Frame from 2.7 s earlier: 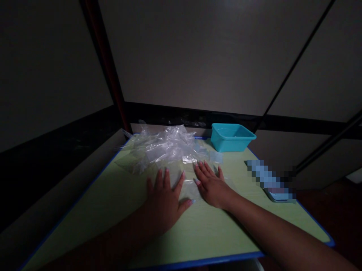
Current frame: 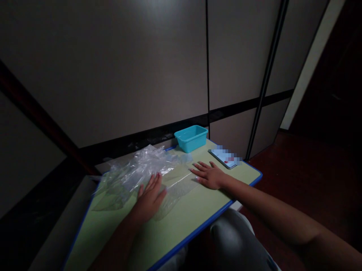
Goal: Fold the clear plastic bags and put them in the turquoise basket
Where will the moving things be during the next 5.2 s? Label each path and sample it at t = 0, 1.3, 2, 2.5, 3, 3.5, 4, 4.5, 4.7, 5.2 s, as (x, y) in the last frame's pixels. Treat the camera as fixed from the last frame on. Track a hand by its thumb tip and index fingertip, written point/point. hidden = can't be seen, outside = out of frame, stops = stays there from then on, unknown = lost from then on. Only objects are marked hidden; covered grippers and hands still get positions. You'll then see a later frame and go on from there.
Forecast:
clear plastic bag: (180, 190) (178, 194) (180, 189) (175, 183) (185, 185) (189, 195) (187, 195) (185, 197) stops
left hand: (163, 190)/(161, 175) (168, 191)/(168, 187) (165, 192)/(165, 195) (155, 184)/(155, 187) (169, 200)/(166, 202) (169, 193)/(167, 189) (169, 192)/(166, 190) (174, 198)/(167, 196) (174, 197)/(167, 196) (170, 194)/(171, 191)
right hand: (196, 179)/(191, 170) (186, 182)/(186, 182) (194, 173)/(193, 173) (194, 165)/(192, 167) (209, 169)/(207, 170) (220, 188)/(210, 176) (186, 206)/(180, 187) (186, 207)/(180, 187) unknown

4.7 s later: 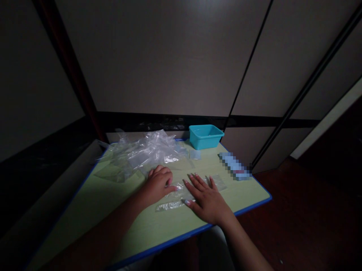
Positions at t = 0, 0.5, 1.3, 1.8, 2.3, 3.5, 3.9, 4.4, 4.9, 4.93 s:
left hand: (176, 189)/(170, 186) (173, 184)/(175, 181) (174, 190)/(173, 193) (177, 187)/(173, 194) (171, 188)/(176, 188) (163, 195)/(163, 192) (164, 194)/(168, 194) (164, 186)/(166, 189) (169, 187)/(174, 170) (169, 187)/(173, 169)

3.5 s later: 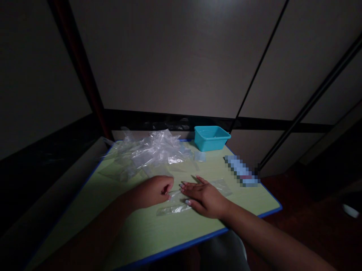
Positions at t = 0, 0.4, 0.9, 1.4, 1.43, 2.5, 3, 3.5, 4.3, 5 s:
left hand: (167, 197)/(166, 194) (167, 196)/(171, 197) (167, 188)/(170, 192) (173, 188)/(178, 172) (172, 189)/(178, 170) (175, 189)/(176, 167) (176, 191)/(175, 168) (169, 193)/(168, 167) (176, 192)/(175, 166) (191, 211)/(185, 183)
right hand: (189, 204)/(179, 193) (189, 205)/(179, 193) (189, 206)/(179, 193) (188, 209)/(178, 196) (188, 210)/(178, 197) (188, 211)/(179, 197) (186, 208)/(178, 184) (185, 211)/(178, 184) stops

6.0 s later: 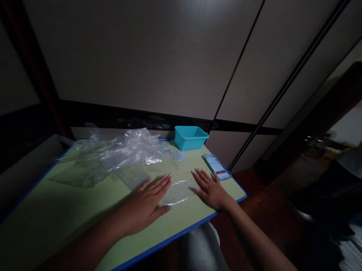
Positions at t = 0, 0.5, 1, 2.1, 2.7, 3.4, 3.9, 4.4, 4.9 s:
left hand: (169, 208)/(172, 183) (172, 226)/(183, 200) (175, 230)/(184, 200) (175, 230)/(184, 200) (176, 229)/(182, 201) (174, 236)/(181, 198) (175, 235)/(182, 199) (171, 237)/(181, 199) (170, 212)/(174, 187)

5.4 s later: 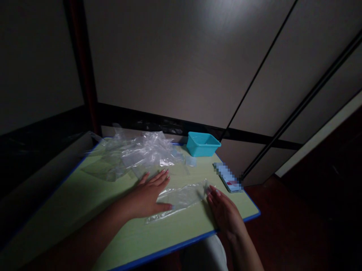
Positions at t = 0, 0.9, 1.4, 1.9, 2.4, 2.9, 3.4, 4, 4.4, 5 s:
clear plastic bag: (181, 199) (179, 200) (180, 199) (180, 199) (181, 199) (185, 197) (188, 198) (178, 197) (188, 199) (188, 196)
left hand: (171, 208)/(171, 180) (161, 201)/(164, 178) (167, 208)/(171, 194) (165, 208)/(161, 197) (172, 204)/(174, 183) (181, 223)/(188, 197) (181, 222)/(191, 202) unknown
right hand: (217, 192)/(213, 188) (220, 191)/(216, 186) (221, 191)/(216, 186) (222, 191)/(217, 186) (220, 191)/(216, 185) (219, 188)/(216, 183) (216, 192)/(216, 177) (180, 232)/(181, 199) (196, 197)/(218, 177) (212, 180)/(218, 169)

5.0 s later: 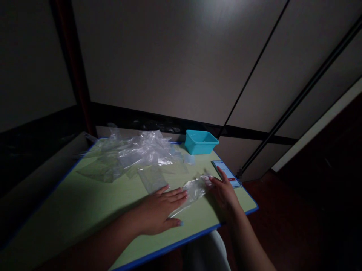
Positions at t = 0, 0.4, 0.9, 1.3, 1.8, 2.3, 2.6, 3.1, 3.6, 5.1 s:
clear plastic bag: (188, 193) (188, 194) (188, 192) (188, 192) (179, 203) (171, 204) (175, 201) (175, 201) (175, 200) (178, 200)
right hand: (211, 177)/(216, 166) (205, 176)/(207, 170) (206, 172)/(206, 162) (200, 169)/(200, 163) (176, 181)/(172, 176) (165, 184)/(163, 180) (195, 190)/(192, 175) (193, 205)/(191, 181) (194, 203)/(189, 180) (203, 198)/(191, 179)

